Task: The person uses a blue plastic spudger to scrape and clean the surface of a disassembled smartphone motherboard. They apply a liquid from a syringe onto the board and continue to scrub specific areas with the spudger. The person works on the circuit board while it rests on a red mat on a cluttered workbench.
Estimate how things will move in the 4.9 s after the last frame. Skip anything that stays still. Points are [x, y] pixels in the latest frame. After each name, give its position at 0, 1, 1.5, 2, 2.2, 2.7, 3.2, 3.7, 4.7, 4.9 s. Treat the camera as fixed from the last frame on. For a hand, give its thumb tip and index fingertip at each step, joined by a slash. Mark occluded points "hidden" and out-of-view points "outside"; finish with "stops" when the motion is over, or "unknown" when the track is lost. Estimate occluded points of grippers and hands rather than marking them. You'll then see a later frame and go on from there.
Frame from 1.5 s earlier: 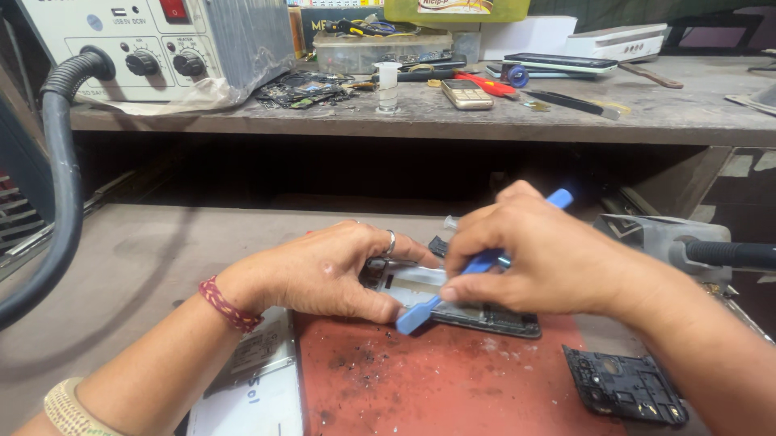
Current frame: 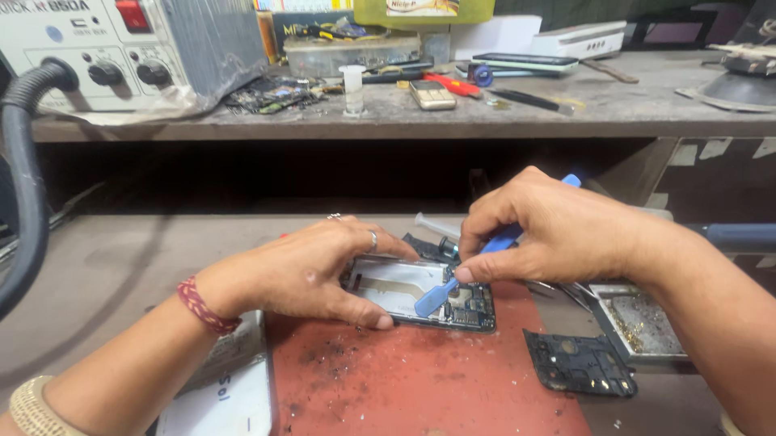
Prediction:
blue plastic spudger brush: [495, 248] [517, 264] [514, 263] [522, 262] [548, 264] [544, 268] [539, 267] [529, 263] [547, 263] [534, 265]
disassembled smartphone with exposed motherboard: [420, 293] [413, 283] [409, 281] [410, 282] [407, 282] [407, 285] [406, 283] [403, 282] [393, 286] [391, 284]
left hand: [379, 329]/[408, 259] [415, 321]/[443, 262] [408, 317]/[434, 265] [408, 318]/[436, 267] [410, 321]/[442, 265] [408, 327]/[440, 267] [405, 326]/[438, 267] [403, 325]/[438, 265] [384, 325]/[428, 266] [401, 331]/[435, 260]
right hand: [460, 284]/[468, 265] [488, 300]/[488, 283] [487, 302]/[497, 288] [490, 301]/[496, 287] [505, 303]/[520, 290] [504, 304]/[520, 294] [502, 301]/[515, 292] [488, 301]/[504, 294] [506, 304]/[520, 291] [496, 301]/[508, 287]

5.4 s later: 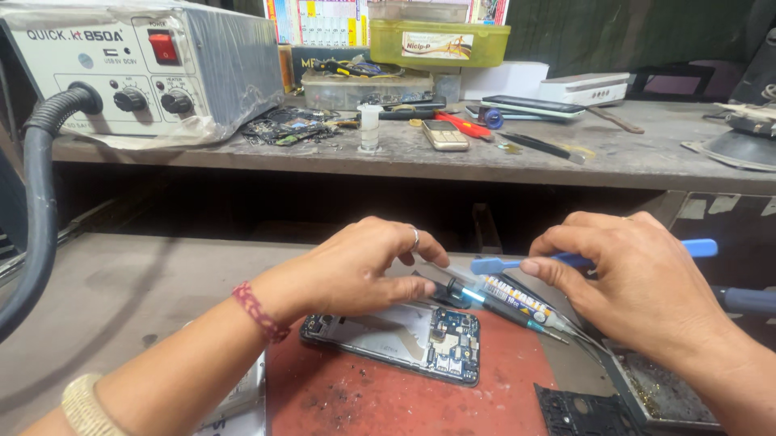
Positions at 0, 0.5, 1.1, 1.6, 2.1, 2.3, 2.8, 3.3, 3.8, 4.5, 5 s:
blue plastic spudger brush: [584, 259] [587, 263] [600, 255] [512, 236] [478, 246] [477, 258] [503, 280] [480, 300] stops
flux paste syringe: [495, 288] [491, 292] [471, 274] [436, 225] [404, 222] [402, 229] [345, 180] [332, 147] [347, 166] [358, 175] [372, 179]
left hand: [427, 295]/[440, 265] [428, 268]/[465, 267] [413, 250]/[423, 247] [391, 196]/[408, 189] [424, 220]/[360, 123] [416, 227]/[355, 111] [359, 181]/[288, 68] [360, 161]/[273, 11] [372, 174]/[317, 34] [375, 183]/[337, 55] [384, 189]/[351, 59]
right hand: [523, 267]/[539, 264] [521, 256]/[533, 249] [531, 244]/[540, 238] [459, 267]/[479, 257] [427, 257]/[433, 275] [418, 262]/[419, 277] [465, 258]/[449, 251] [455, 295]/[440, 297] [455, 298]/[440, 298] [458, 293]/[445, 297] [478, 303]/[453, 313]

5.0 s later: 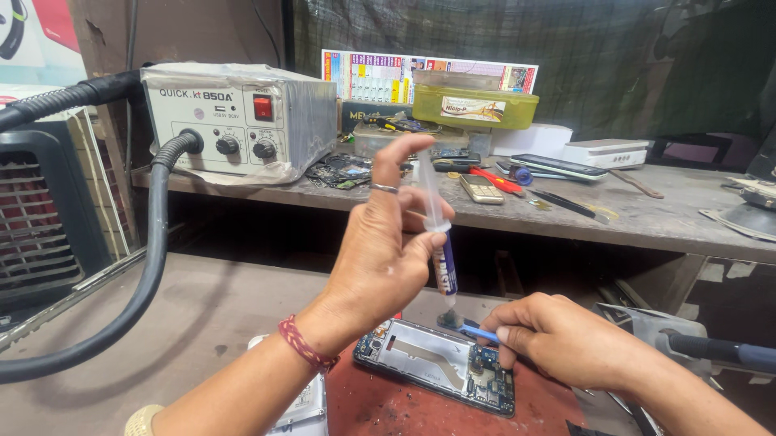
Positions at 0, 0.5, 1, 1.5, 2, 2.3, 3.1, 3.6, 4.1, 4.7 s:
blue plastic spudger brush: [512, 344] [520, 343] [557, 317] [583, 307] [570, 336] [554, 338] [545, 376] [539, 381] [536, 373] [530, 372]
flux paste syringe: [439, 233] [443, 229] [458, 232] [464, 276] [468, 306] [453, 308] [459, 302] stops
left hand: [437, 238]/[424, 142] [439, 227]/[413, 130] [445, 242]/[490, 161] [448, 312]/[524, 296] [443, 310]/[479, 291] [443, 316]/[460, 296] [433, 385]/[461, 331] [432, 387]/[464, 336] [432, 387]/[456, 347] [431, 388]/[457, 350]
right hand: [508, 343]/[485, 351] [504, 333]/[495, 343] [534, 311]/[526, 302] [563, 292]/[552, 274] [546, 321]/[521, 315] [529, 338]/[519, 338] [529, 382]/[513, 385] [521, 392]/[505, 388] [512, 386]/[504, 387] [513, 388]/[503, 390]

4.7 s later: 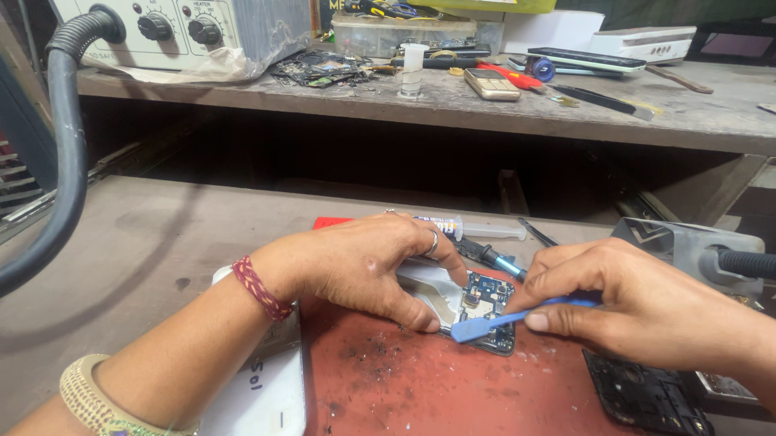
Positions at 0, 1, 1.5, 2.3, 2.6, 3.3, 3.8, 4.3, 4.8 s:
blue plastic spudger brush: [548, 309] [564, 300] [572, 304] [570, 301] [571, 296] [571, 298] [567, 312] [574, 301] [577, 306]
left hand: [426, 335]/[458, 286] [431, 336]/[464, 284] [430, 335]/[466, 285] [432, 340]/[468, 287] stops
right hand: [527, 328]/[513, 329] [547, 317]/[512, 300] [533, 322]/[509, 307] [529, 322]/[503, 305] [521, 318]/[500, 300] [520, 317]/[507, 305] [510, 331]/[501, 322] [518, 320]/[514, 310] [520, 325]/[512, 312]

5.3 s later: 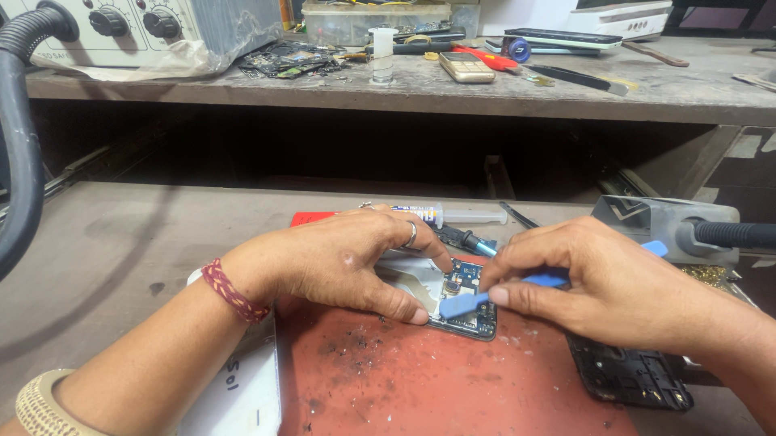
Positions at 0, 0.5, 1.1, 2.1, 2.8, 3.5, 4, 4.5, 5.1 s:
blue plastic spudger brush: [548, 280] [542, 277] [554, 282] [571, 283] [570, 274] [568, 289] [569, 286] [572, 277] [573, 296]
right hand: [491, 303]/[486, 290] [493, 300]/[479, 284] [505, 308]/[495, 296] [529, 313]/[512, 302] [515, 297]/[508, 290] [529, 326]/[515, 318] [524, 324]/[514, 320] [516, 302]/[510, 294] [515, 315]/[504, 312]

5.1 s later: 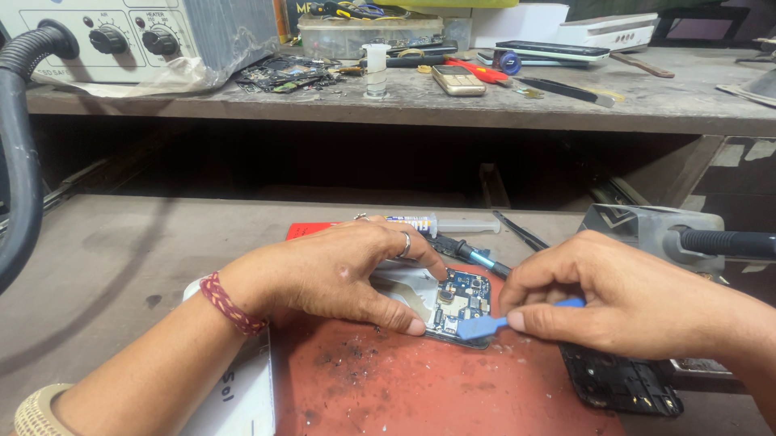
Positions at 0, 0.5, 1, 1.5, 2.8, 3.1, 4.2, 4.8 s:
left hand: [416, 341]/[441, 281] [414, 342]/[441, 281] [414, 340]/[440, 280] [413, 340]/[440, 281] [410, 340]/[442, 273] [417, 334]/[444, 269] [435, 340]/[471, 284] [436, 339]/[462, 288]
right hand: [507, 326]/[497, 323] [515, 328]/[503, 326] [523, 336]/[512, 331] [533, 339]/[530, 336] [509, 318]/[492, 310] [522, 310]/[501, 305] [502, 311]/[486, 303] [512, 303]/[503, 301]

